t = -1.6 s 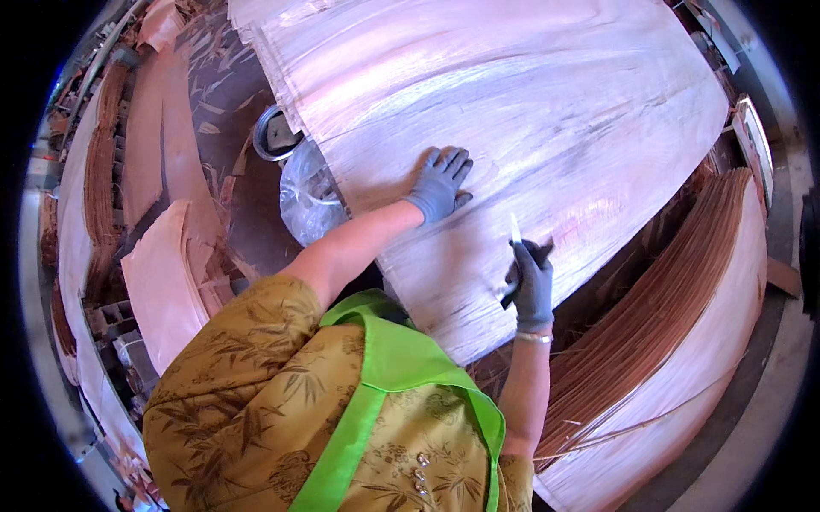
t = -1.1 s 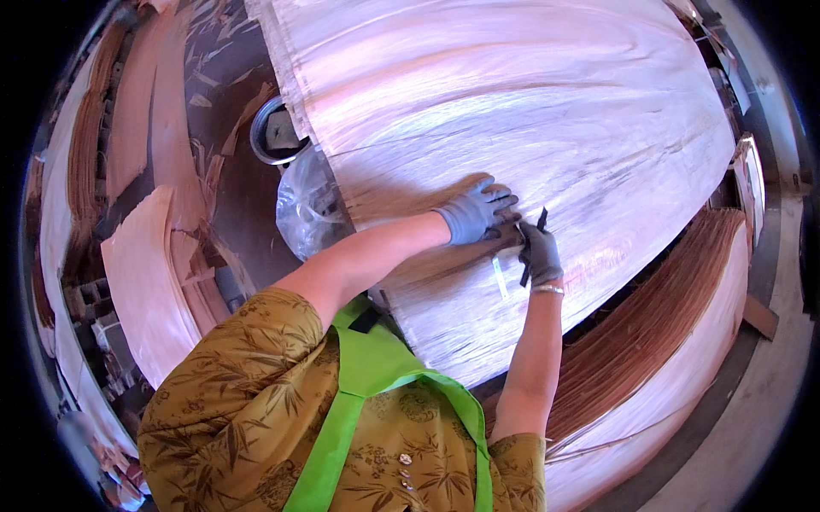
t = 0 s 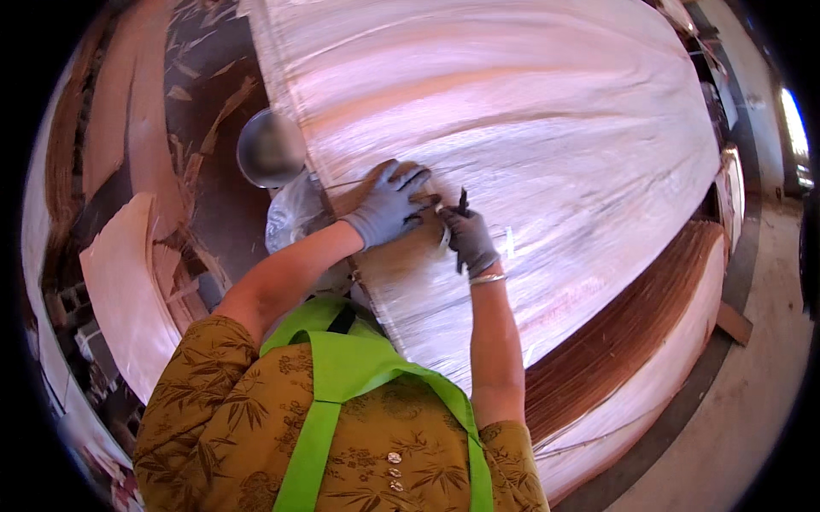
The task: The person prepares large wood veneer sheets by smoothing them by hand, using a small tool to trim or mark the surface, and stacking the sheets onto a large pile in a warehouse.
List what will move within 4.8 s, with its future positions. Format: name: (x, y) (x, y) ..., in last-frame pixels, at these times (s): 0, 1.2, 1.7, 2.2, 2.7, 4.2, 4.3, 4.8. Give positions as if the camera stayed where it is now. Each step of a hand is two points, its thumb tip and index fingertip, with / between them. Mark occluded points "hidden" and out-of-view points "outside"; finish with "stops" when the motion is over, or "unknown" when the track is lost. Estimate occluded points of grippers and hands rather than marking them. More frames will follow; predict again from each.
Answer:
small black knife: (463, 210) (566, 191) (575, 155) (615, 204) (622, 213) (492, 342) (494, 344) (339, 263)
left hand: (420, 219)/(435, 197) (515, 170)/(529, 152) (544, 153)/(555, 142) (549, 153)/(561, 142) (547, 149)/(560, 133) (270, 318)/(273, 302) (257, 317)/(260, 303) (252, 271)/(260, 258)
right hand: (441, 209)/(438, 216) (555, 180)/(550, 183) (564, 151)/(557, 158) (608, 200)/(606, 197) (614, 212)/(618, 223) (491, 340)/(499, 338) (491, 342)/(502, 338) (327, 258)/(332, 251)

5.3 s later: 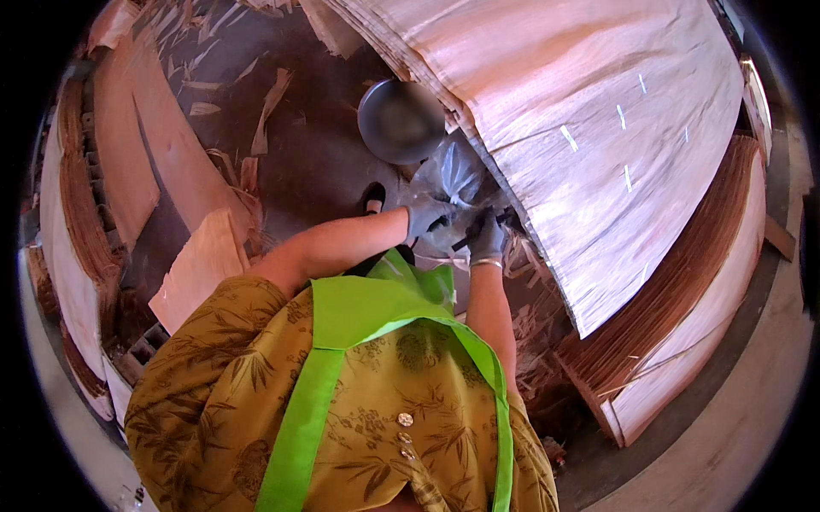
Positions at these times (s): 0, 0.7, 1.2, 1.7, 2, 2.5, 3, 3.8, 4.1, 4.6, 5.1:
small black knife: (469, 236) (478, 214) (476, 217) (479, 231) (477, 228) (481, 235) (484, 233) (489, 223) (503, 252) (472, 282) (453, 182)
white tape strip: hidden hidden hidden hidden hidden (452, 220) (438, 182) (517, 220) (493, 228) (436, 282) (413, 156)
left hand: (455, 210)/(454, 216) (439, 180)/(443, 188) (455, 208)/(454, 211) (433, 169)/(437, 176) (460, 221)/(460, 225) (468, 188)/(476, 186) (423, 151)/(431, 158) (517, 231)/(506, 228) (473, 241)/(473, 232) (424, 281)/(421, 270) (393, 142)/(385, 135)
right hand: (490, 207)/(484, 213) (473, 201)/(472, 200) (472, 204)/(483, 197) (476, 217)/(480, 211) (473, 215)/(479, 209) (477, 223)/(483, 215) (478, 225)/(481, 218) (482, 214)/(484, 207) (495, 249)/(496, 243) (453, 290)/(449, 286) (441, 178)/(443, 176)

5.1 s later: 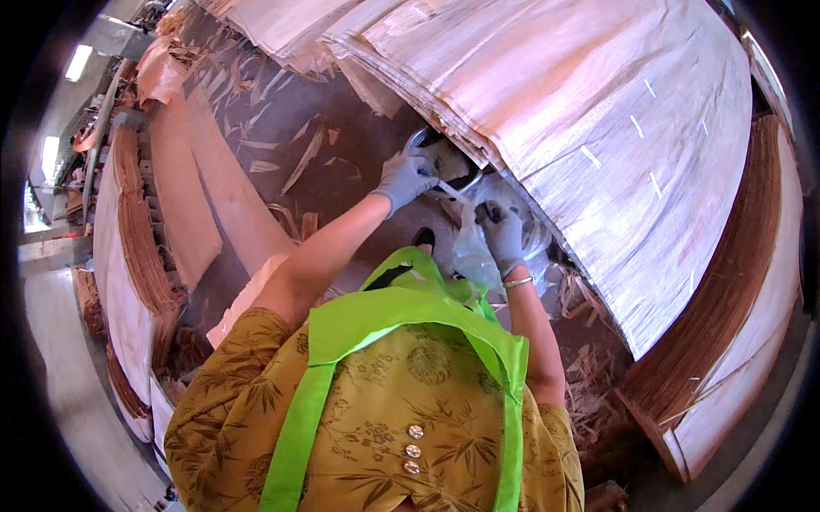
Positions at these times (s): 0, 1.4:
small black knife: (491, 212) (492, 266)
white tape strip: (452, 193) (485, 270)
left hand: (434, 183)/(427, 177) (484, 274)/(482, 268)
right hand: (479, 210)/(481, 208) (486, 270)/(488, 252)

